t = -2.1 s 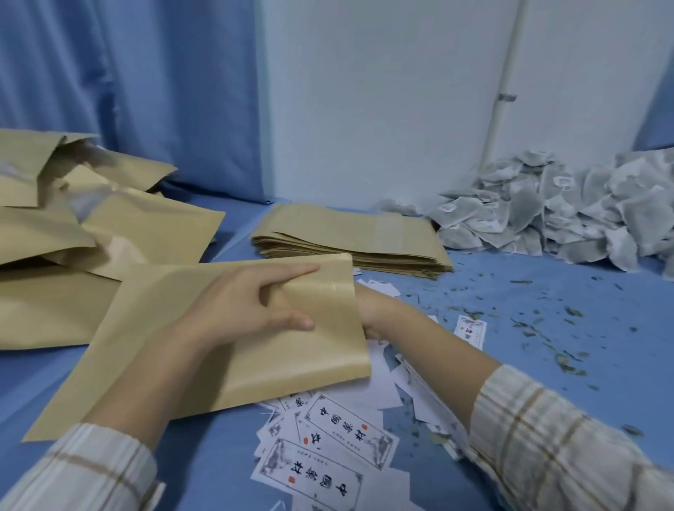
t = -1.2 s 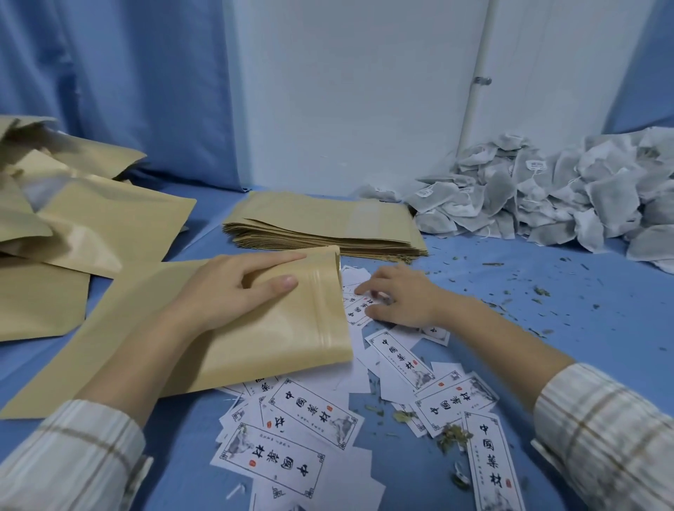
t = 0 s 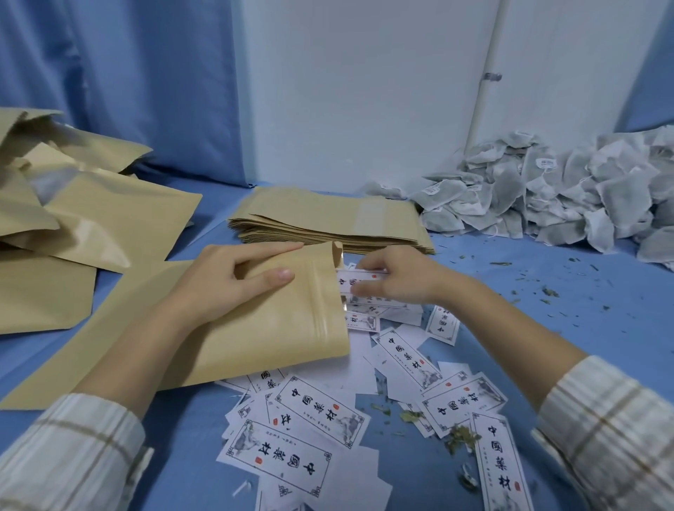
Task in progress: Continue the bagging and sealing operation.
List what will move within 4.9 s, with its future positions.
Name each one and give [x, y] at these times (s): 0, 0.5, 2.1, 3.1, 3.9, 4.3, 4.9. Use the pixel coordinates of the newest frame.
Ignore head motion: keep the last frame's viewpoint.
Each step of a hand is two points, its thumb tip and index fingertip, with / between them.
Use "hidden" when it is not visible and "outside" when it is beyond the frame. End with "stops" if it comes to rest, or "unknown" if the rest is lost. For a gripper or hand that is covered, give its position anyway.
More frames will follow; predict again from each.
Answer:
kraft paper pouch with window: [205, 321] [211, 319] [367, 105] outside [531, 136] [496, 166] [478, 144]
left hand: [291, 270]/[304, 237] [285, 267]/[296, 236] [370, 199]/[378, 53] [358, 34]/[356, 50] [379, 30]/[370, 64] [362, 44]/[350, 73] [340, 36]/[321, 75]
right hand: [350, 286]/[361, 287] [363, 309]/[353, 289] [350, 134]/[348, 124] outside [429, 45]/[412, 28] [379, 59]/[400, 71] [409, 53]/[479, 45]

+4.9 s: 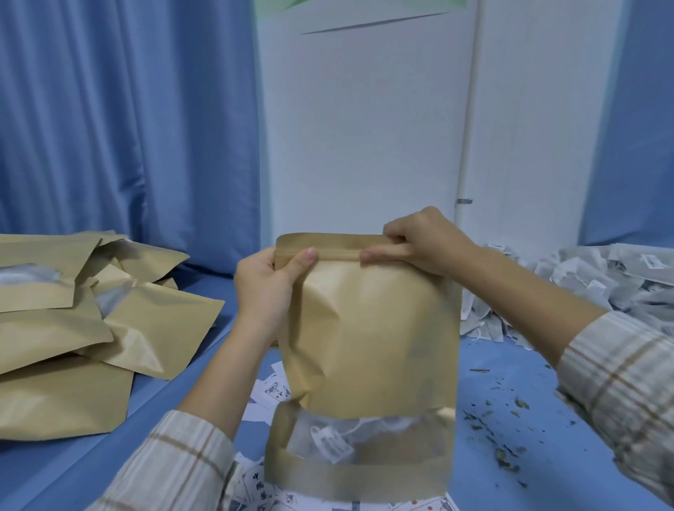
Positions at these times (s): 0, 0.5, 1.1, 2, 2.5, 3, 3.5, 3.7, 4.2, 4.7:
kraft paper pouch with window: [364, 367] [370, 375] [364, 371] [214, 283] outside outside outside outside outside hidden
kraft paper pouch with window: [371, 333] [371, 333] [371, 333] [371, 333] [371, 333] [333, 317] [289, 327] [247, 291] [300, 376] [299, 396]
left hand: [316, 247]/[306, 265] [307, 254]/[304, 277] [321, 301]/[318, 296] [158, 327]/[216, 321] [211, 327]/[225, 338] [275, 333]/[278, 350] [249, 339]/[250, 328] [251, 315]/[244, 277] [375, 392]/[354, 345] [367, 391]/[357, 384]
right hand: [358, 258]/[406, 248] [390, 222]/[436, 256] [322, 264]/[328, 238] [283, 289]/[275, 284] [211, 307]/[223, 305] [302, 344]/[303, 325] [308, 351]/[291, 347] [286, 329]/[270, 309] [370, 364]/[372, 385] [377, 397]/[379, 404]

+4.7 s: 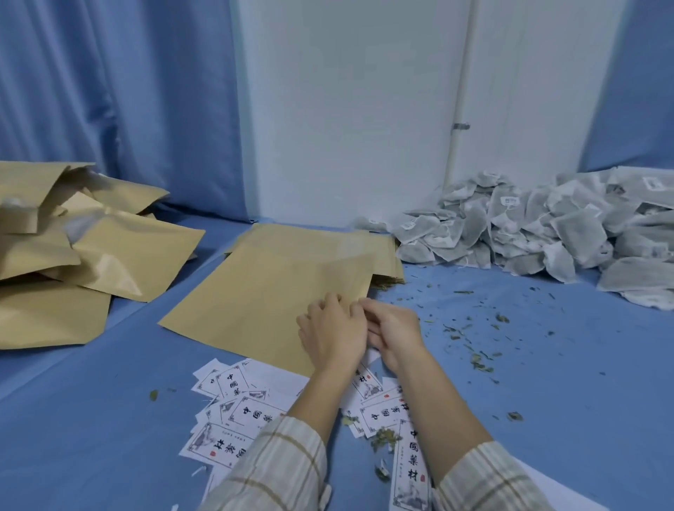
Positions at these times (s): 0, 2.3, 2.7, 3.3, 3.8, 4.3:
kraft paper pouch with window: [274, 300] [279, 314] [296, 312] [346, 301] [442, 291] [456, 291]
white herbal sachet: hidden hidden hidden [560, 260] [560, 260] [571, 245]
left hand: [347, 301]/[338, 298] [377, 272]/[370, 289] [399, 278]/[391, 267] [423, 269]/[411, 239] [503, 262]/[488, 252] [509, 266]/[490, 263]

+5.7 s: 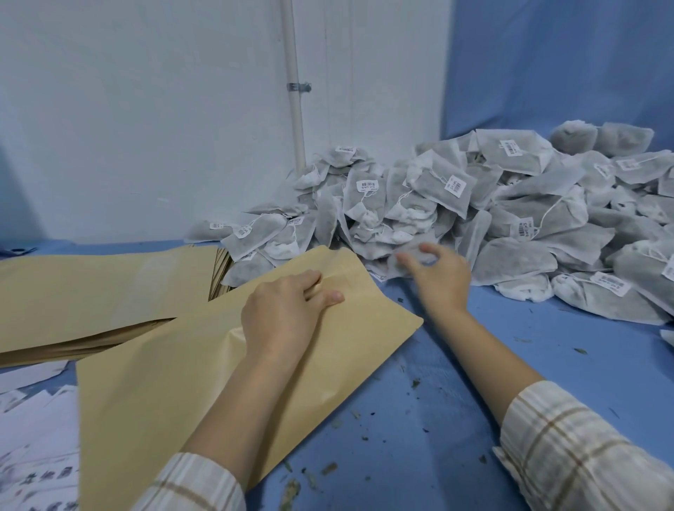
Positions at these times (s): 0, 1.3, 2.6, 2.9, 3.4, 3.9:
kraft paper pouch with window: [237, 374] [263, 369] [270, 370] [267, 371] [248, 369] [263, 365]
white herbal sachet with tag: [440, 182] [440, 182] [440, 182] [440, 182] [440, 234] hidden
left hand: [342, 284]/[318, 279] [369, 293]/[343, 289] [381, 296]/[358, 290] [376, 294]/[354, 290] [351, 281]/[329, 279] [381, 300]/[359, 266]
right hand: [399, 249]/[417, 248] [382, 267]/[370, 269] [376, 280]/[365, 286] [370, 299]/[362, 295] [437, 245]/[445, 226] [379, 276]/[370, 291]

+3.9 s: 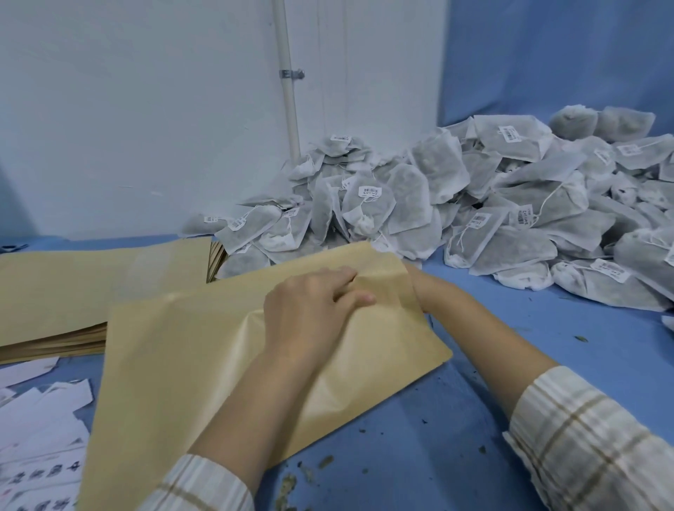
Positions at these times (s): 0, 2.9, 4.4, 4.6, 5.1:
kraft paper pouch with window: [258, 358] outside hidden hidden outside
left hand: [377, 290]/[355, 255] outside outside outside outside
right hand: [376, 266]/[367, 282] outside outside outside outside

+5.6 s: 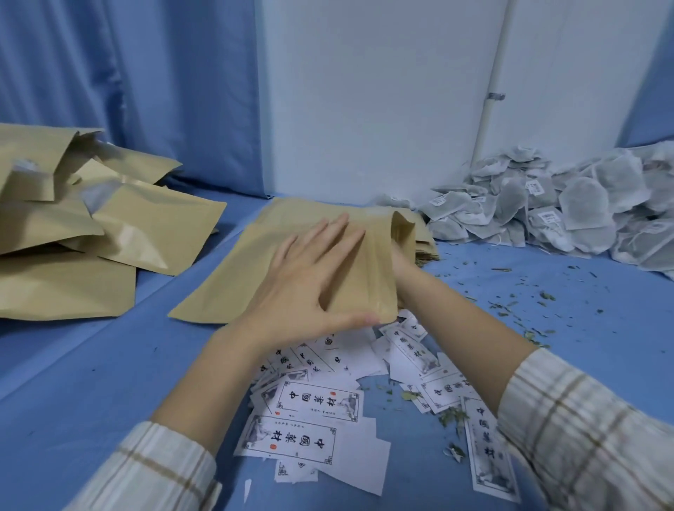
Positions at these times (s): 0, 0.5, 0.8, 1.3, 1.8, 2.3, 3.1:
kraft paper pouch with window: [295, 269] [355, 222] [359, 160] [383, 144] [402, 219] [403, 222] [406, 212]
white printed label card: hidden [335, 287] [354, 204] [367, 160] [372, 200] [384, 214] [381, 207]
left hand: [379, 319]/[366, 220] [346, 216]/[377, 160] [335, 75]/[370, 26] [339, 29]/[341, 22] [326, 69]/[329, 85] [347, 75]/[336, 105] [346, 69]/[329, 114]
right hand: [350, 235]/[338, 242] [372, 190]/[400, 207] [398, 76]/[435, 127] [457, 27]/[460, 36] [457, 71]/[466, 56] [374, 88]/[380, 92] [361, 91]/[394, 93]

